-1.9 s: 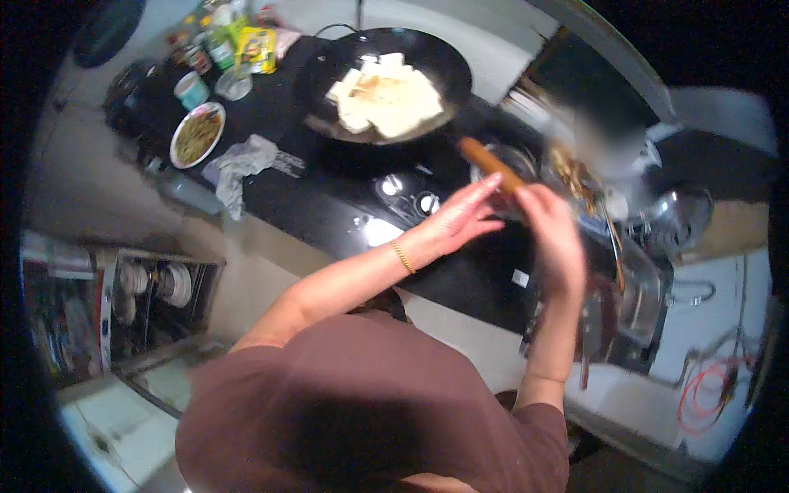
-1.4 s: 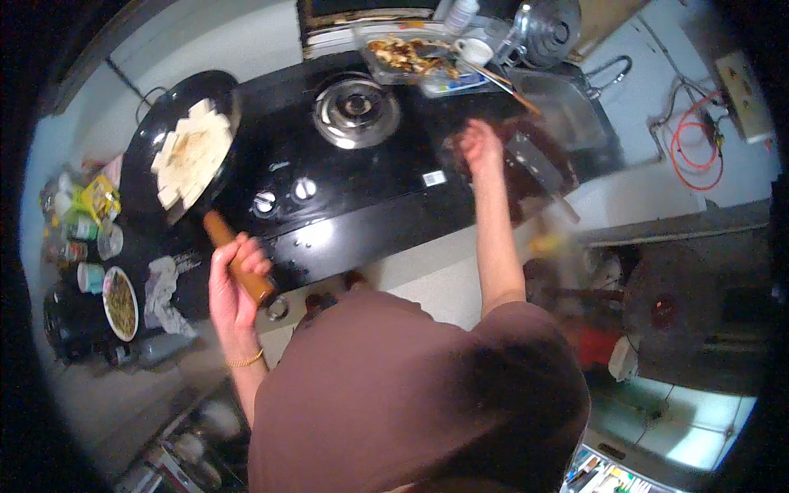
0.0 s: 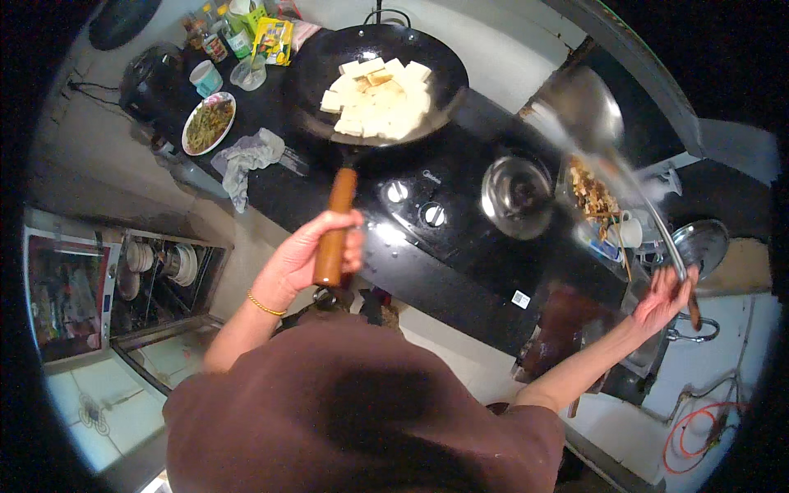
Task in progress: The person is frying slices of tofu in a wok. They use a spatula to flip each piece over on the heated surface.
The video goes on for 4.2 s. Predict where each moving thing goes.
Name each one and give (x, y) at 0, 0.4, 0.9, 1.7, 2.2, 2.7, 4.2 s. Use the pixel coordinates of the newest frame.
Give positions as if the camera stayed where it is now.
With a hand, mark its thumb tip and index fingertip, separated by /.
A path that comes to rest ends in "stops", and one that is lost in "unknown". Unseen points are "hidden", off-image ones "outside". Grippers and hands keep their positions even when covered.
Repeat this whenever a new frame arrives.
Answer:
metal spatula with wooden handle: (639, 197) (494, 98) (479, 100) (467, 89) (418, 61) (466, 86) (478, 87)
left hand: (348, 215)/(360, 221) (322, 216)/(322, 221) (280, 205)/(312, 220) (272, 241)/(296, 247) (274, 248)/(296, 250) (272, 253)/(292, 255) (285, 249)/(299, 254)
right hand: (692, 280)/(689, 269) (588, 124)/(569, 121) (527, 115)/(519, 115) (529, 102)/(518, 102) (450, 66)/(448, 66) (518, 96)/(512, 98) (543, 103)/(533, 100)

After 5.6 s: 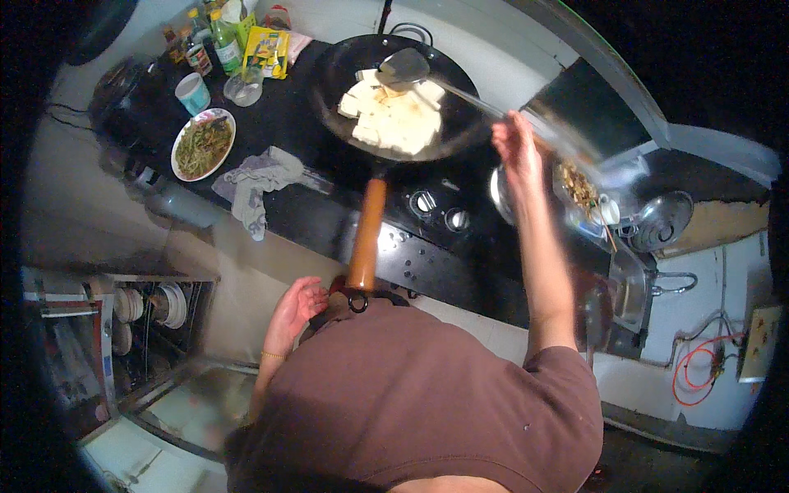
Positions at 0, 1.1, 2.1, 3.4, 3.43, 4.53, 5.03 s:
metal spatula with wooden handle: (481, 105) (536, 167) hidden (530, 154) (525, 149) (469, 124) (502, 130)
right hand: (519, 118)/(510, 114) (587, 202)/(580, 193) unknown

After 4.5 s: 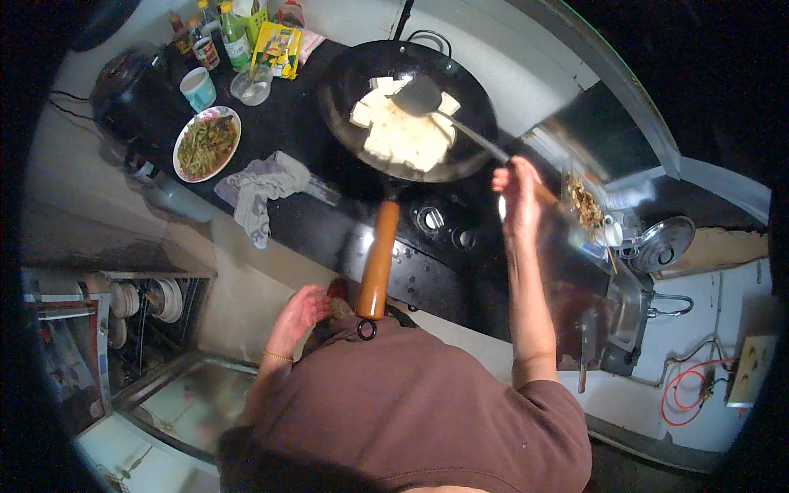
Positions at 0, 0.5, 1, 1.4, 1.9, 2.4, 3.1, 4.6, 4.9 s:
black wok with wooden handle: (408, 113) (408, 113) (408, 113) (408, 113) (408, 113) (408, 113) (424, 121) (415, 114) (415, 114)
metal spatula with wooden handle: (483, 143) (516, 151) (499, 151) (502, 143) (463, 108) (482, 213) (491, 225) (490, 234) (490, 238)
left hand: (311, 286)/(323, 289) (310, 288)/(321, 290) (313, 282)/(324, 286) (310, 286)/(321, 289) (308, 285)/(321, 287) (334, 261)/(356, 268) (380, 254)/(387, 250) (437, 215)/(431, 203) (425, 224)/(433, 212)
right hand: (524, 163)/(515, 159) (565, 186)/(556, 180) (539, 174)/(531, 169) (545, 158)/(535, 155) (480, 152)/(479, 139) (496, 288)/(494, 274) (494, 293)/(495, 283) (492, 310)/(494, 300) (488, 306)/(492, 297)

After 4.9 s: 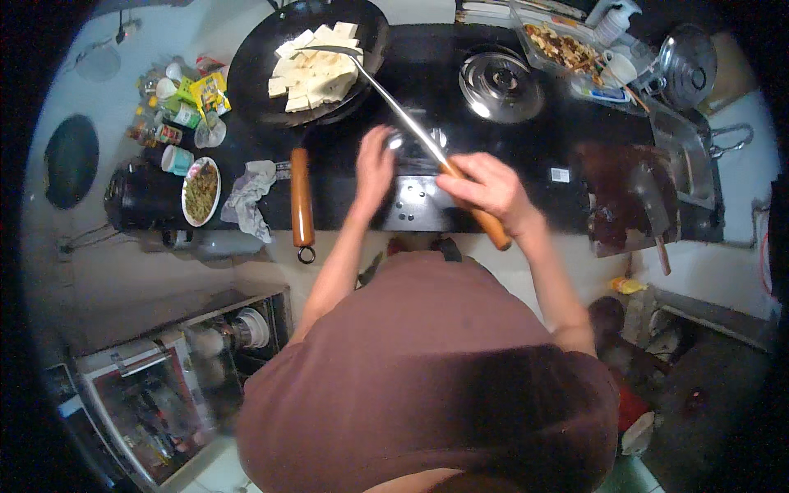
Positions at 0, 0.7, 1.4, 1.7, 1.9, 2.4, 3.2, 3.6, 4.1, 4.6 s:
metal spatula with wooden handle: (407, 121) (471, 109) (472, 109) (460, 106) (450, 111) (439, 120) (442, 93) (431, 93) (422, 87) (435, 78)
left hand: (389, 147)/(390, 131) (285, 176)/(294, 175) (288, 176)/(297, 179) (290, 176)/(292, 182) (291, 177)/(298, 178) (294, 176)/(302, 178) (283, 171)/(298, 177) (284, 174)/(299, 177) (288, 181)/(307, 178) (293, 188)/(310, 179)
right hand: (458, 195)/(445, 182) (475, 152)/(476, 139) (485, 159)/(490, 146) (482, 162)/(486, 152) (485, 176)/(484, 164) (512, 173)/(499, 166) (493, 136)/(492, 120) (485, 138)/(489, 126) (486, 138)/(494, 133) (491, 132)/(495, 130)

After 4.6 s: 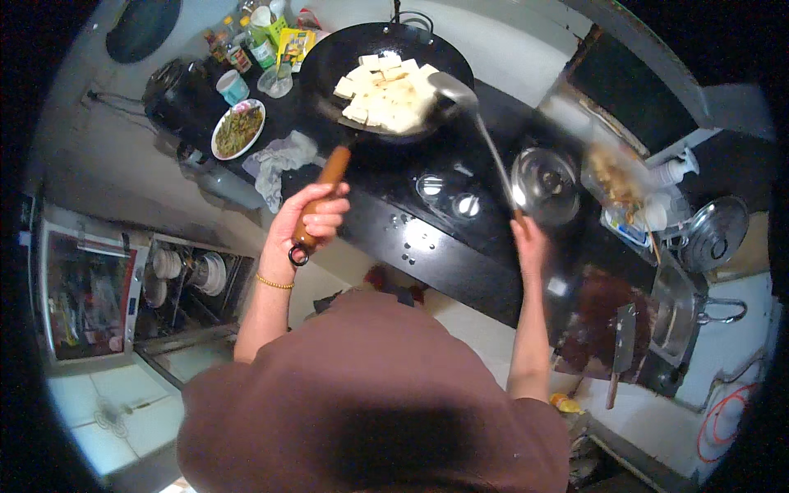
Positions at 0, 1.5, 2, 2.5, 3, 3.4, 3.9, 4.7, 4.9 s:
metal spatula with wooden handle: (491, 150) (522, 147) (518, 146) (489, 170) (470, 169) (467, 166) (465, 163) stops
left hand: (325, 185)/(343, 187) (350, 219)/(359, 210) (349, 225)/(358, 214) (354, 230)/(360, 219) stops
right hand: (514, 222)/(518, 221) (525, 219)/(523, 225) (525, 218)/(524, 227) (561, 239)/(573, 229) (536, 231)/(556, 231) (536, 228)/(555, 228) (536, 226)/(557, 224) (538, 215)/(559, 209) (539, 215)/(558, 208)

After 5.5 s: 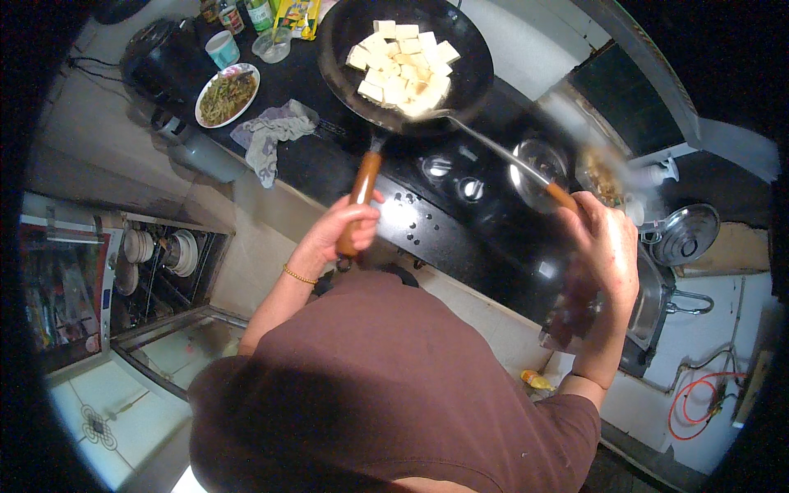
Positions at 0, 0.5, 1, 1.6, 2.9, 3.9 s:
right hand: (564, 211)/(578, 205) (564, 211)/(577, 204) (564, 211)/(579, 208) (567, 213)/(580, 205) (578, 223)/(591, 210) (578, 222)/(589, 212)

